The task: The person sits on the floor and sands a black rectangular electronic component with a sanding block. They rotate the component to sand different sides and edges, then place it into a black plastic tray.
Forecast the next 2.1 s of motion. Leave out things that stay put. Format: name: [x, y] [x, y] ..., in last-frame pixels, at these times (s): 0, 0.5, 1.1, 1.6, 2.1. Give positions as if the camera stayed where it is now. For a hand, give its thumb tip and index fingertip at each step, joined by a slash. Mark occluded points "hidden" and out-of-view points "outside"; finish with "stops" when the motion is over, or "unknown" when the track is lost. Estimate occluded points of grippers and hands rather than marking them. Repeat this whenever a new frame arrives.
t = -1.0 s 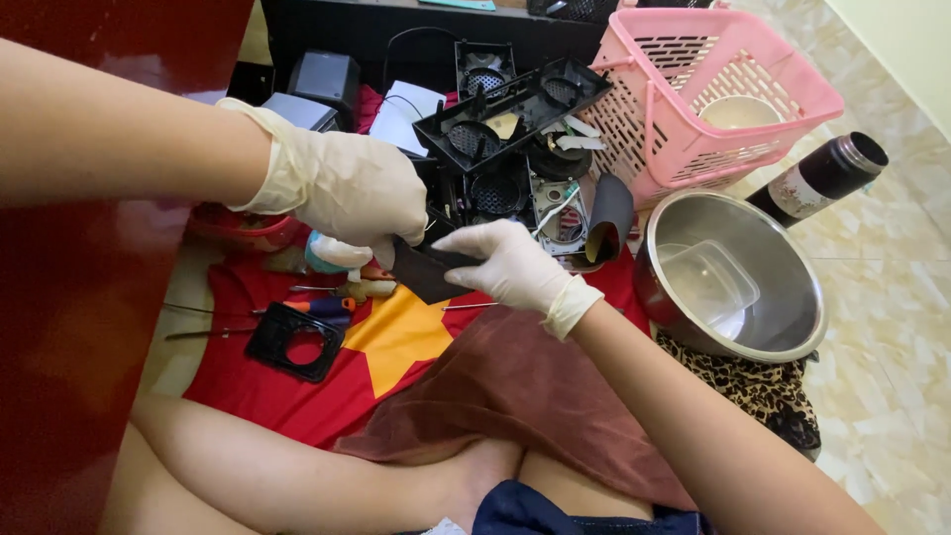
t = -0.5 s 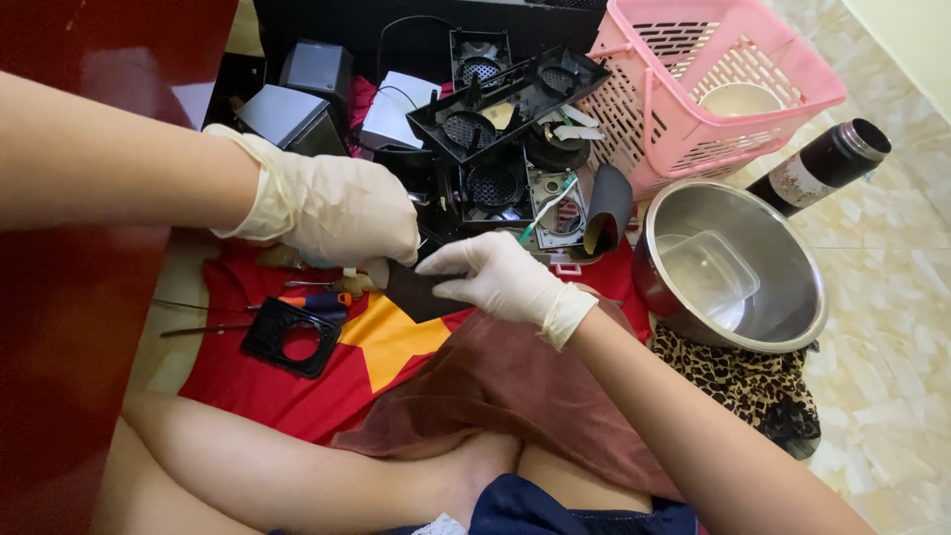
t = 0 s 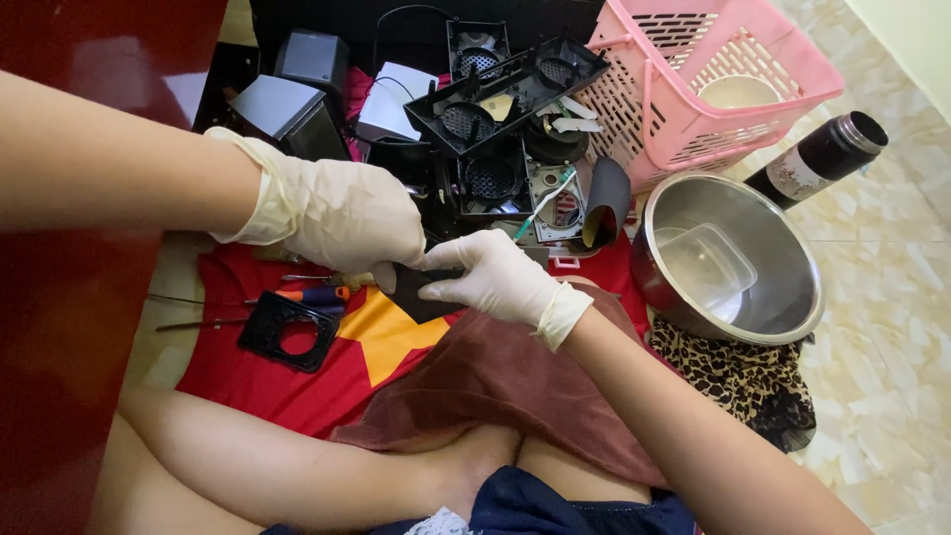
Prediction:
black rectangular plastic speaker housing: [423, 287] [407, 283] [384, 266] [394, 273] [397, 264]
left hand: [383, 302]/[404, 270] [361, 309]/[425, 246] [383, 251]/[404, 198] [372, 247]/[364, 210] [381, 233]/[352, 200]
right hand: [429, 300]/[417, 272] [426, 314]/[415, 294] [419, 301]/[394, 302] [423, 300]/[424, 307] [423, 278]/[420, 300]

